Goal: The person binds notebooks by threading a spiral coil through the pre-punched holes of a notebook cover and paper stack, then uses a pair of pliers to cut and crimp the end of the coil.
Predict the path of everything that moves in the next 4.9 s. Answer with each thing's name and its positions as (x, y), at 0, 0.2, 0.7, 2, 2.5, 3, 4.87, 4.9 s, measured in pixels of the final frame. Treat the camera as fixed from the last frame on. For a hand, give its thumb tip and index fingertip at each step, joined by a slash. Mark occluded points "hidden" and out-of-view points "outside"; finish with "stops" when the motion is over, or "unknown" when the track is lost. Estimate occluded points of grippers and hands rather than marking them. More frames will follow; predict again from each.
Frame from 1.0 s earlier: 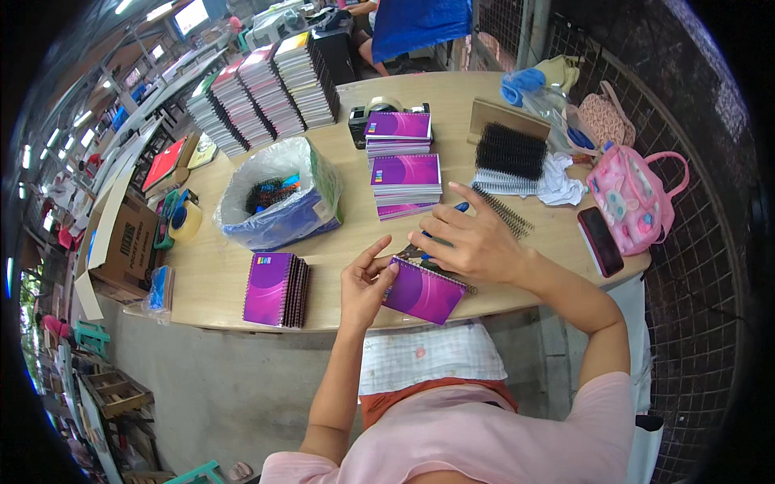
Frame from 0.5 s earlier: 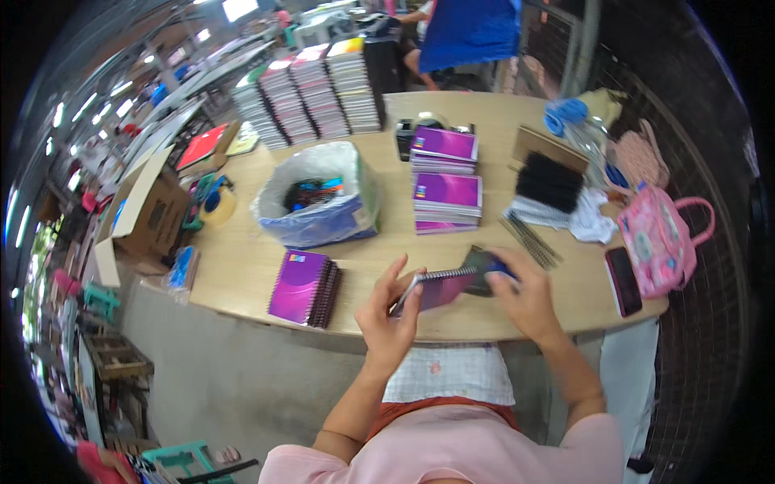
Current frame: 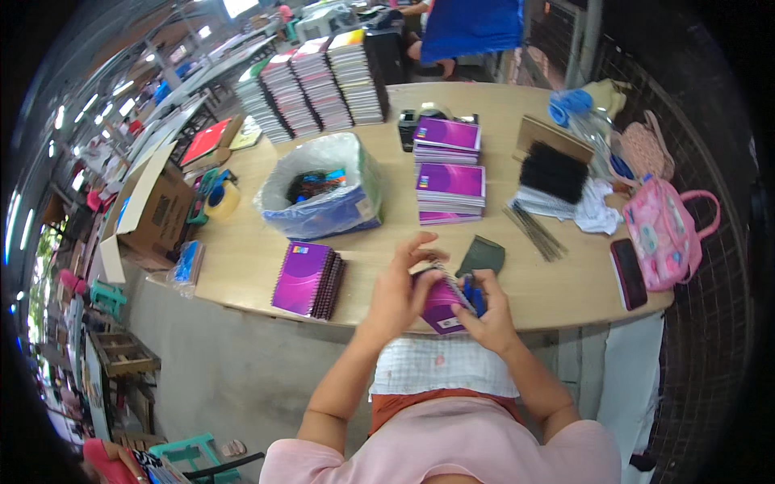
purple spiral-bound notebook: (441, 302) (442, 304) (444, 313) (395, 233) (405, 263) (349, 267) (298, 276) (298, 276)
blue-handled pliers: (472, 294) (486, 287) (473, 263) (516, 251) (484, 292) (505, 282) (542, 273) (542, 273)
left hand: (439, 274)/(429, 237) (429, 274)/(433, 251) (432, 286)/(438, 251) (365, 200)/(360, 181) (379, 207)/(390, 196) (325, 261)/(316, 222) (429, 171)/(417, 171) (430, 171)/(417, 171)
right hand: (454, 306)/(464, 277) (457, 302)/(474, 271) (466, 280)/(467, 247) (498, 266)/(505, 234) (487, 284)/(451, 278) (483, 292)/(498, 260) (509, 213)/(515, 205) (507, 211)/(513, 204)

